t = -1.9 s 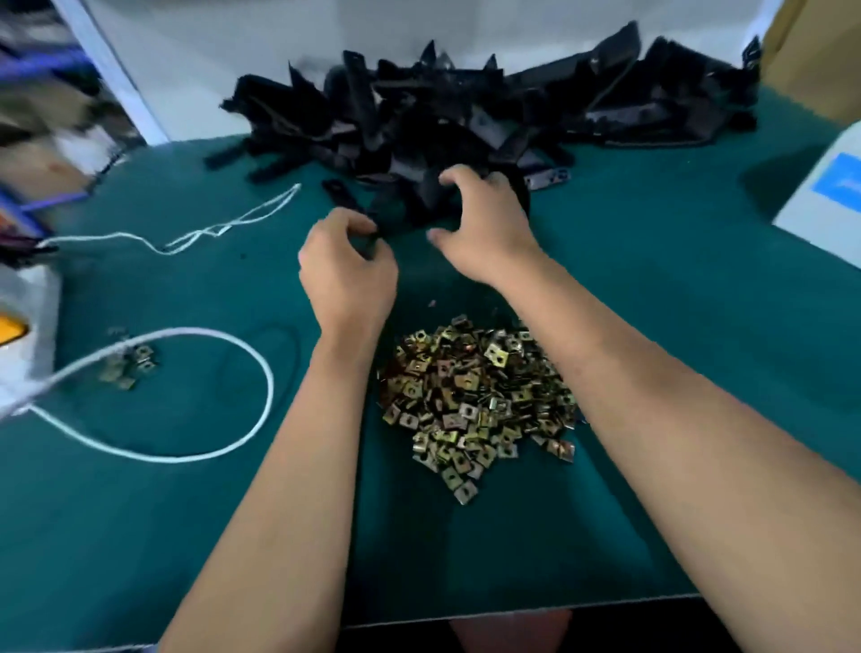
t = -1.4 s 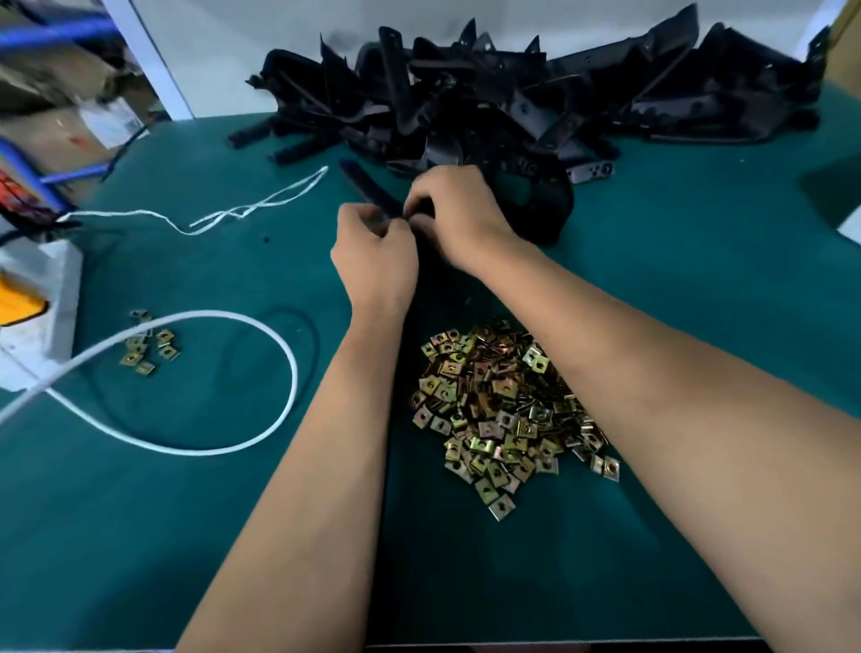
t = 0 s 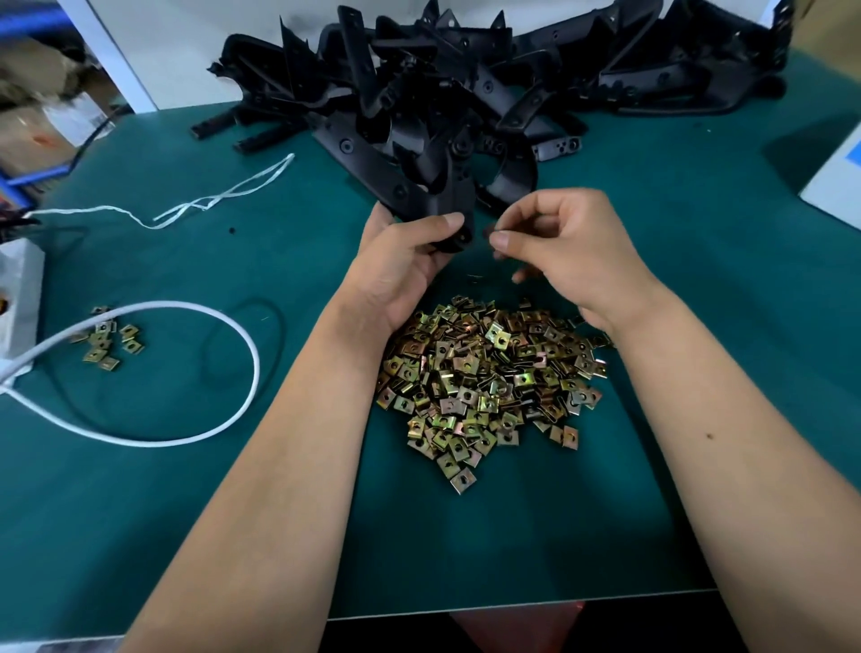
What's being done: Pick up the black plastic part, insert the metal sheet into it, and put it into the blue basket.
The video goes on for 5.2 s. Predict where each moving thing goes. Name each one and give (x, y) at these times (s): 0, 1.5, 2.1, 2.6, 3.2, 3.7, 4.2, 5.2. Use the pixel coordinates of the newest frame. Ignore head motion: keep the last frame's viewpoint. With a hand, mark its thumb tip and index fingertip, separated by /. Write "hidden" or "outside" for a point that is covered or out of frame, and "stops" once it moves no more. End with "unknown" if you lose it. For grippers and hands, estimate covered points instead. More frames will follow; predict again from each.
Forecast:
black plastic bracket: (408, 195) (425, 199) (383, 205) (405, 210) (414, 216) (425, 220) (422, 221) outside
small brass metal clip: (491, 236) (486, 223) (445, 205) (467, 235) (472, 248) (485, 254) (484, 252) hidden
small brass metal clip: hidden hidden (476, 279) (492, 200) (487, 208) (488, 207) (485, 206) hidden
left hand: (462, 226)/(448, 189) (476, 239)/(470, 203) (431, 219)/(415, 192) (459, 216)/(446, 202) (466, 220)/(458, 204) (476, 227)/(470, 222) (469, 234)/(465, 216) outside
right hand: (493, 241)/(498, 235) (491, 228)/(503, 211) (473, 280)/(480, 272) (490, 211)/(492, 195) (490, 215)/(494, 207) (490, 218)/(497, 210) (506, 204)/(489, 212) outside

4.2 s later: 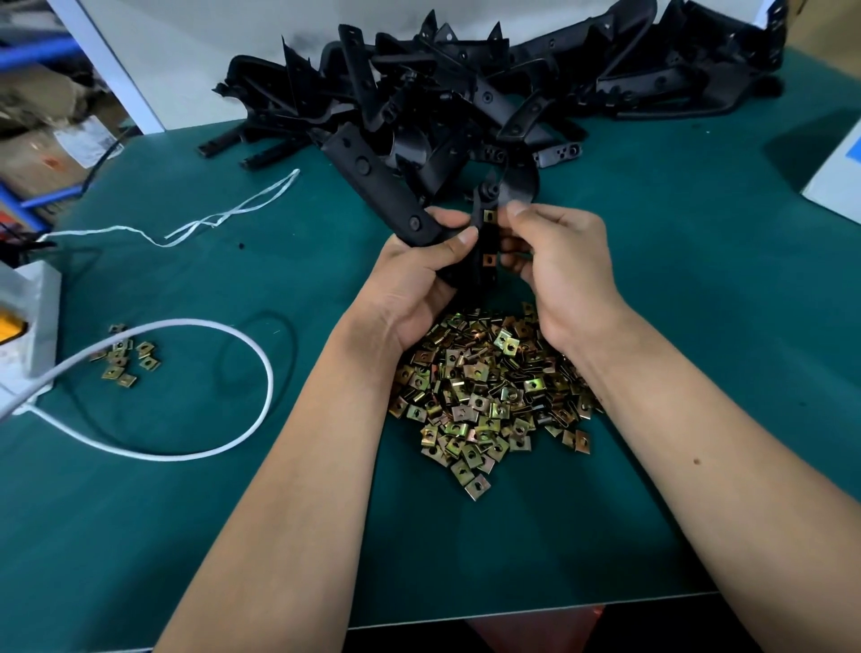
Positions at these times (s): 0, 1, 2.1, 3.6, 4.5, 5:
black plastic bracket: (428, 232) outside outside hidden hidden hidden
black plastic bracket: hidden hidden hidden (359, 188) (392, 213) (408, 216)
left hand: (474, 242)/(470, 226) outside outside (414, 181)/(419, 171) (442, 223)/(442, 209) (451, 225)/(453, 211)
right hand: (510, 213)/(494, 221) outside outside (463, 202)/(475, 204) (487, 246)/(476, 230) (482, 240)/(483, 208)

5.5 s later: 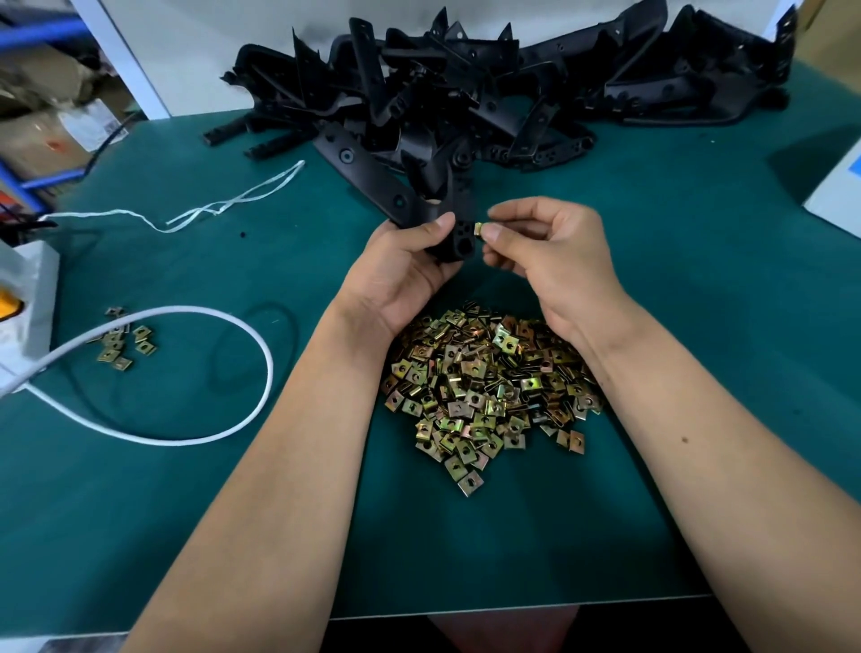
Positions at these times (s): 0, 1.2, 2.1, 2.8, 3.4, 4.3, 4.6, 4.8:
black plastic bracket: (410, 206) (367, 200) (391, 205) (422, 209) (424, 213) (423, 211) (422, 214) (411, 209)
small brass metal clip: (479, 229) (421, 211) (442, 238) (462, 251) (463, 255) (466, 258) (470, 261) (460, 246)
left hand: (455, 226)/(462, 206) (415, 211)/(415, 197) (433, 203)/(441, 200) (462, 214)/(470, 214) (465, 217)/(473, 215) (469, 223)/(465, 216) (466, 232)/(455, 223) (454, 218)/(453, 211)
right hand: (484, 236)/(490, 220) (446, 252)/(450, 239) (483, 226)/(486, 208) (485, 220)/(496, 196) (486, 225)/(503, 202) (482, 226)/(491, 215) (489, 216)/(483, 222) (493, 210)/(474, 208)

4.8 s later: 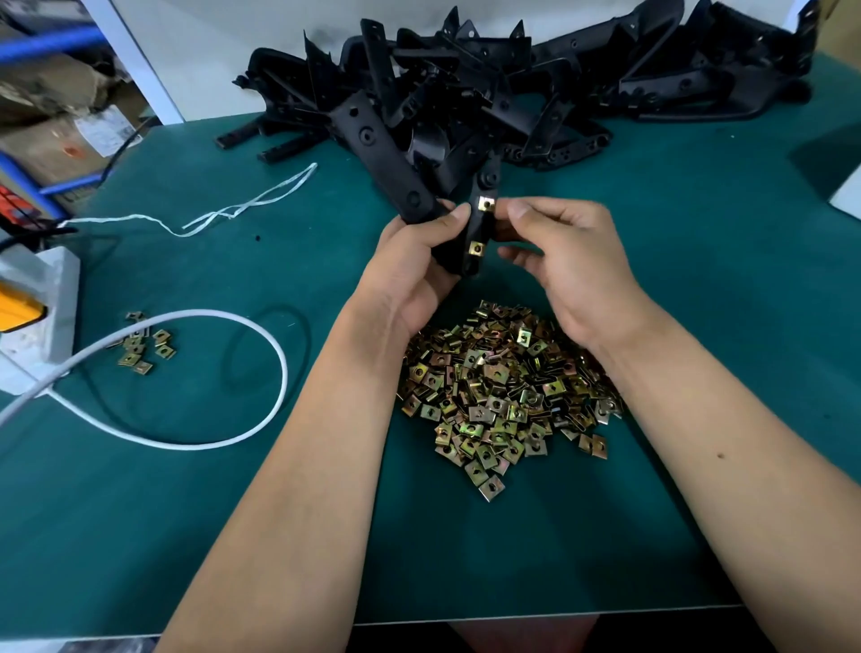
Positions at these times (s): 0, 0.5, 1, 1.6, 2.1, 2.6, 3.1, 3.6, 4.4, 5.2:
black plastic bracket: (426, 211) (412, 201) (673, 184) outside outside hidden hidden hidden hidden hidden
heap of black plastic parts: (430, 92) (430, 92) (430, 92) (430, 92) (430, 92) (430, 92) (430, 92) (413, 103) (485, 142) (499, 128)
small brass metal clip: (476, 248) (473, 224) hidden hidden hidden hidden hidden hidden hidden hidden
small brass metal clip: (486, 203) (473, 178) hidden hidden hidden hidden hidden hidden hidden hidden
left hand: (471, 220)/(469, 213) (460, 204)/(447, 200) (698, 215)/(697, 185) outside outside (742, 222)/(768, 193) (358, 114)/(319, 126) (372, 45)/(333, 55) (457, 104)/(444, 107) (482, 187)/(473, 171)
right hand: (510, 212)/(491, 210) (488, 221)/(474, 228) (721, 171)/(700, 181) outside outside (747, 247)/(740, 228) (499, 88)/(534, 68) (422, 36)/(448, 14) (511, 83)/(526, 47) (493, 311)/(501, 305)

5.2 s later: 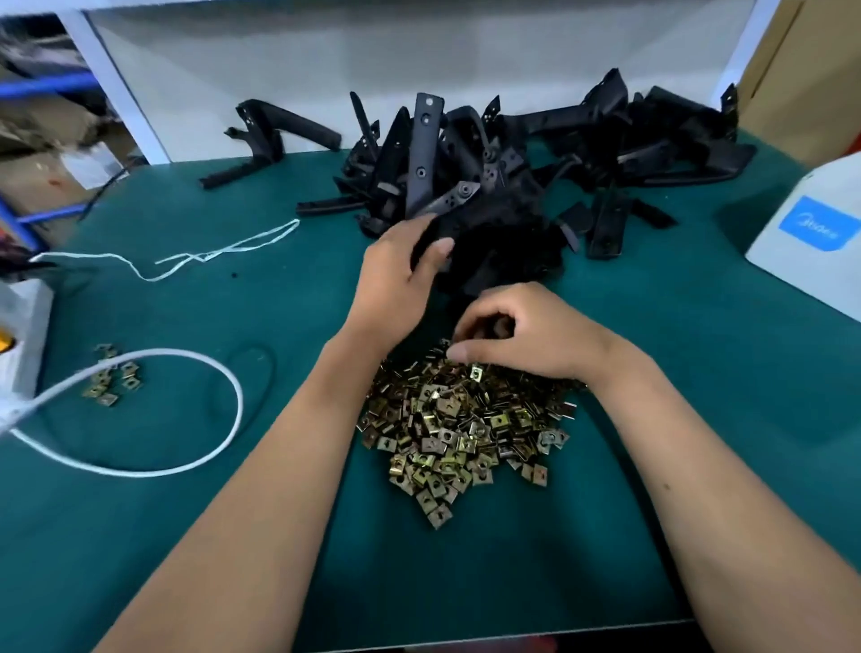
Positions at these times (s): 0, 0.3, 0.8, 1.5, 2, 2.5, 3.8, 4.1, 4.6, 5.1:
black plastic bracket: (451, 232) (366, 211) (377, 242) (408, 254) (407, 258) (409, 259) (363, 235) (341, 250) (398, 260) (404, 264)
small brass metal clip: hidden (447, 342) (461, 289) (483, 270) (478, 273) (472, 278) (413, 263) (391, 259) (440, 292) (443, 298)
small brass metal clip: hidden hidden hidden hidden hidden hidden hidden (450, 348) (474, 284) (478, 273)
left hand: (441, 238)/(434, 223) (371, 229)/(393, 231) (415, 247)/(417, 231) (445, 269)/(448, 255) (450, 271)/(455, 261) (451, 276)/(454, 262) (411, 263)/(388, 234) (386, 254)/(361, 236) (440, 258)/(429, 251) (446, 264)/(437, 258)
right hand: (447, 350)/(456, 344) (449, 340)/(461, 340) (470, 294)/(458, 290) (487, 275)/(481, 263) (487, 278)/(481, 270) (477, 284)/(476, 276) (448, 340)/(431, 322) (451, 349)/(449, 343) (477, 285)/(482, 281) (480, 288)/(476, 269)

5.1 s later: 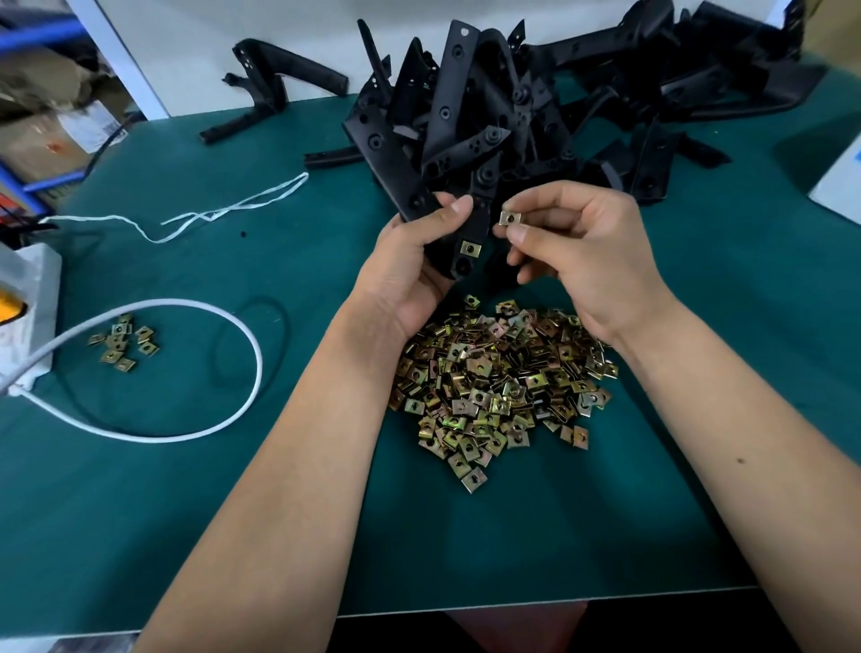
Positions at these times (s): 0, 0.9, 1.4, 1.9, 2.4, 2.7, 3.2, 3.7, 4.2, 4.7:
black plastic bracket: (426, 211) (444, 212) (462, 210) (796, 167) outside outside outside hidden hidden hidden
black plastic bracket: hidden hidden hidden hidden hidden hidden hidden hidden (479, 169) (432, 181)
small brass metal clip: (470, 249) (491, 257) (509, 265) hidden hidden hidden hidden hidden hidden hidden
left hand: (473, 210)/(462, 204) (493, 218)/(480, 200) (514, 231)/(496, 218) (769, 206)/(773, 164) outside outside outside (606, 210)/(621, 188) (408, 205)/(420, 201) (399, 157)/(406, 177)
right hand: (512, 236)/(508, 213) (516, 226)/(526, 206) (521, 230)/(520, 200) (771, 170)/(798, 156) outside outside outside (624, 238)/(623, 229) (475, 190)/(490, 188) (464, 192)/(422, 205)

